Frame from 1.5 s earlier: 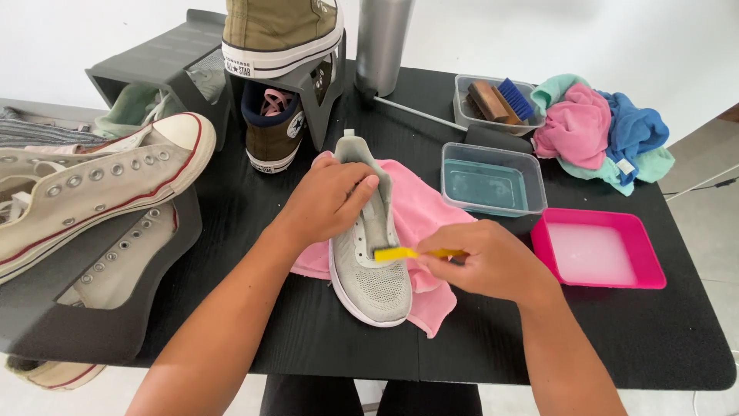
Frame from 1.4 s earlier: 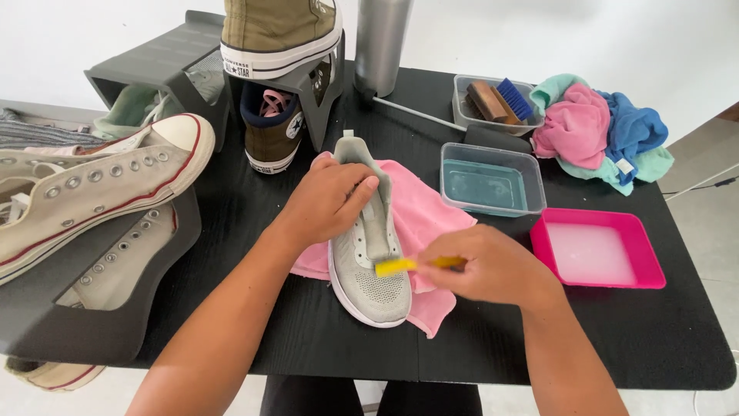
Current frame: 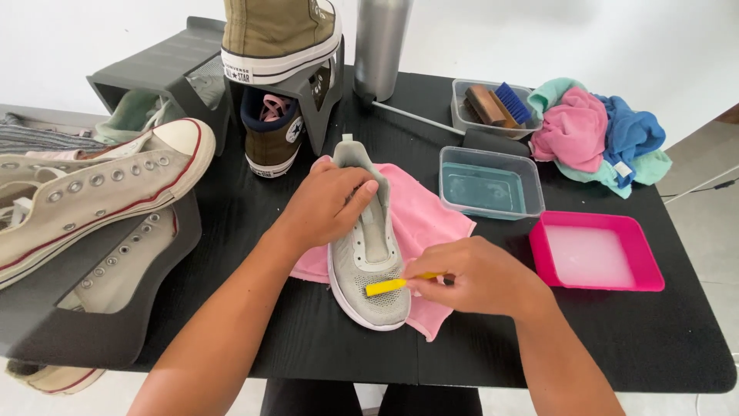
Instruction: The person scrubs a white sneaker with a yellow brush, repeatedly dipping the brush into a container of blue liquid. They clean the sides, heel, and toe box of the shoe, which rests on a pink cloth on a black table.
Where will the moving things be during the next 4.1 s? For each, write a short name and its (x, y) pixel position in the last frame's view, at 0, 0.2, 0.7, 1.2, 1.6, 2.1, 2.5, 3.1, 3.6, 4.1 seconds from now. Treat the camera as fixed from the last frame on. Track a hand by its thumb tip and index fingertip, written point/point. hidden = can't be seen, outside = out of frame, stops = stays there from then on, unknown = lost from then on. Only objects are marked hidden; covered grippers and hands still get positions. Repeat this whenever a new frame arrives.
yellow brush: (410, 281) (417, 253) (430, 229) (424, 230) (425, 220) (421, 213) (411, 215) (429, 253) (430, 256) (415, 231)
left hand: (373, 184)/(375, 191) (373, 184)/(376, 191) (373, 184)/(374, 190) (374, 184)/(381, 160) (373, 191)/(389, 175) (370, 188)/(381, 191) (364, 186)/(377, 191) (363, 185)/(375, 192) (365, 182)/(372, 193) (344, 164)/(364, 187)
right hand: (417, 283)/(399, 282) (422, 257)/(407, 252) (432, 237)/(425, 229) (428, 235)/(417, 230) (430, 228)/(421, 219) (425, 225)/(417, 212) (415, 222)/(405, 212) (438, 260)/(429, 261) (438, 264)/(437, 266) (415, 240)/(411, 239)

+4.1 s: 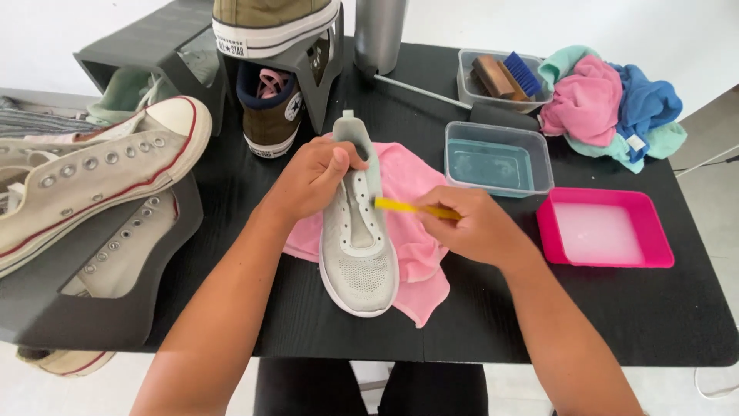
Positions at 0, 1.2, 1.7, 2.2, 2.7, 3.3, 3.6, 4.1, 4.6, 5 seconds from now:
white mesh sneaker: (357, 222) (348, 221) (351, 224) (350, 221) (351, 223) (339, 225) stops
yellow brush: (419, 209) (414, 178) (419, 179) (408, 187) (413, 184) (414, 206) (415, 194) (412, 216) (417, 236) (408, 233)
left hand: (345, 140)/(366, 164) (338, 140)/(359, 169) (342, 144)/(362, 170) (343, 142)/(359, 168) (342, 141)/(359, 170) (336, 135)/(357, 169) (331, 130)/(353, 165) (339, 133)/(359, 168) (342, 135)/(360, 171) (355, 162)/(359, 169)
right hand: (420, 218)/(415, 217) (426, 186)/(416, 173) (429, 187)/(419, 180) (419, 194)/(408, 188) (422, 195)/(412, 181) (422, 209)/(412, 203) (423, 200)/(414, 191) (425, 221)/(416, 222) (426, 241)/(415, 239) (417, 241)/(405, 231)

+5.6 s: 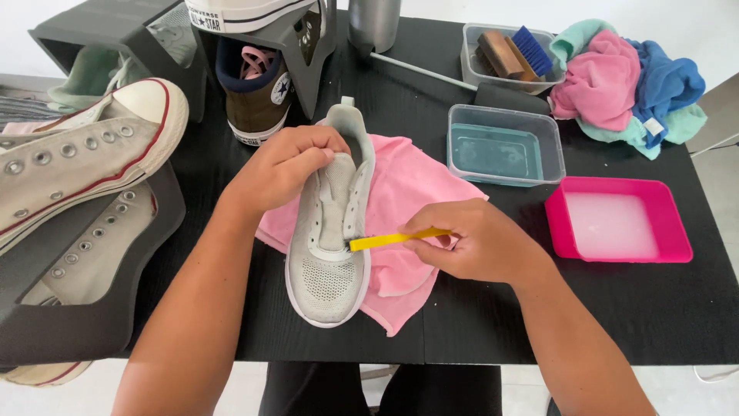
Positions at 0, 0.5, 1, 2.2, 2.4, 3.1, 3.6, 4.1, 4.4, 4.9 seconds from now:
white mesh sneaker: (331, 220) (339, 220) (335, 221) (335, 224) (334, 228) (368, 233) (369, 228) (357, 223) (358, 226) (359, 229)
yellow brush: (401, 238) (410, 226) (394, 236) (407, 230) (407, 231) (436, 217) (433, 220) (431, 216) (406, 226) (409, 214)
left hand: (329, 151)/(335, 173) (346, 166)/(353, 173) (327, 135)/(340, 168) (345, 169)/(317, 199) (346, 153)/(329, 187) (458, 153)/(382, 158) (351, 108)/(372, 160) (369, 151)/(344, 189) (355, 148)/(328, 189) (355, 155)/(334, 197)
right hand: (417, 248)/(402, 238) (426, 234)/(413, 231) (407, 243)/(398, 243) (419, 235)/(408, 231) (420, 237)/(410, 233) (440, 219)/(438, 215) (440, 223)/(435, 222) (437, 218)/(438, 214) (406, 228)/(410, 225) (410, 221)/(415, 218)

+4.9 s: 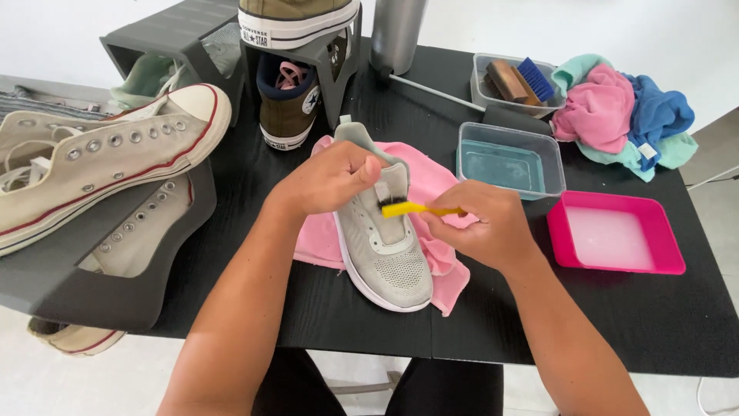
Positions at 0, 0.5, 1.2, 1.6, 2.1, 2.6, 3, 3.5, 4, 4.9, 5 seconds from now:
yellow brush: (425, 209) (422, 201) (417, 221) (419, 234) (422, 226) (434, 251) (439, 244) (436, 236) (437, 252) (457, 223) (452, 230)
left hand: (381, 154)/(357, 194) (374, 146)/(358, 191) (382, 157)/(354, 195) (393, 160)/(358, 196) (391, 160)/(371, 197) (394, 159)/(376, 196) (391, 157)/(367, 196) stops
right hand: (425, 216)/(431, 213) (420, 206)/(426, 204) (423, 227)/(419, 231) (428, 240)/(423, 240) (431, 234)/(420, 230) (444, 256)/(434, 258) (446, 255)/(437, 249) (447, 244)/(437, 243) (445, 263)/(439, 255) (456, 232)/(450, 227) (452, 240)/(446, 231)

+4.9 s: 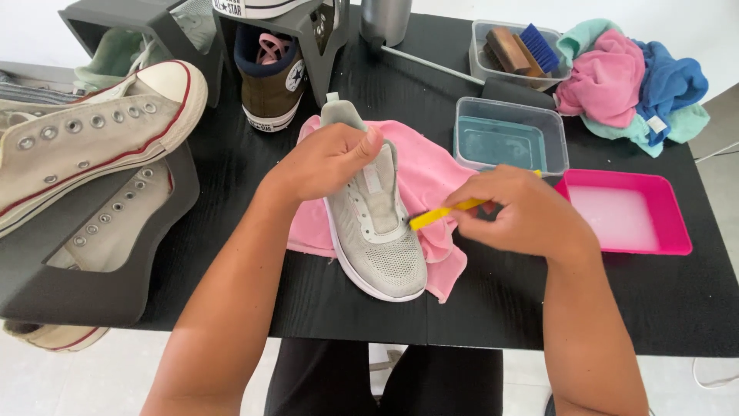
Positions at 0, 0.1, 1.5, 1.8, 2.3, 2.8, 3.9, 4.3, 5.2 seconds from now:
yellow brush: (455, 208) (450, 215) (500, 134) (502, 140) (494, 140) (523, 122) (500, 138) (498, 147) (460, 173)
left hand: (377, 129)/(361, 179) (376, 128)/(362, 178) (375, 124)/(375, 152) (374, 134)/(380, 147) (371, 133)/(380, 148) (373, 129)/(384, 155) (377, 131)/(372, 174) stops
right hand: (454, 217)/(447, 212) (449, 226)/(443, 217) (511, 152)/(502, 129) (517, 152)/(506, 131) (501, 148)/(500, 136) (530, 132)/(527, 124) (511, 148)/(503, 141) (508, 157)/(500, 149) (488, 181)/(470, 164)

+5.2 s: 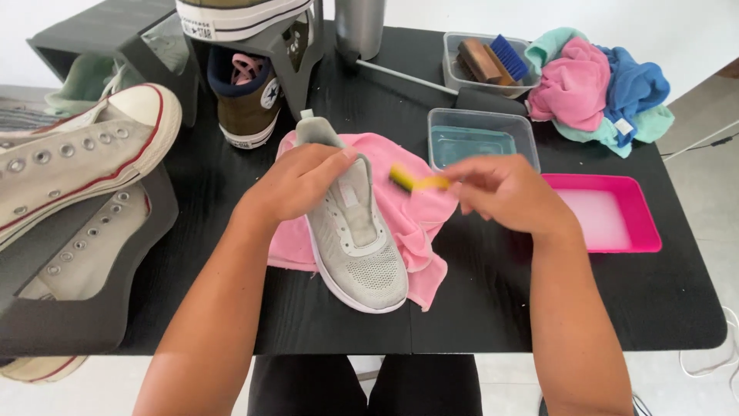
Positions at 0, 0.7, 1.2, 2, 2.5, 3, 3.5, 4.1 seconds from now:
yellow brush: (433, 183) (417, 249) (432, 242) (424, 251) (427, 250) (437, 248) (446, 250) (420, 261)
left hand: (348, 150)/(348, 190) (350, 156)/(351, 188) (357, 153)/(326, 184) (355, 155)/(363, 182) (356, 155)/(363, 182) (359, 152)/(325, 182) (360, 153)/(326, 180) (357, 154)/(359, 187)
right hand: (460, 190)/(442, 174) (423, 252)/(414, 253) (435, 249)/(431, 246) (430, 253)/(420, 259) (434, 256)/(430, 255) (453, 252)/(433, 247) (458, 255)/(449, 253) (431, 265)/(425, 262)

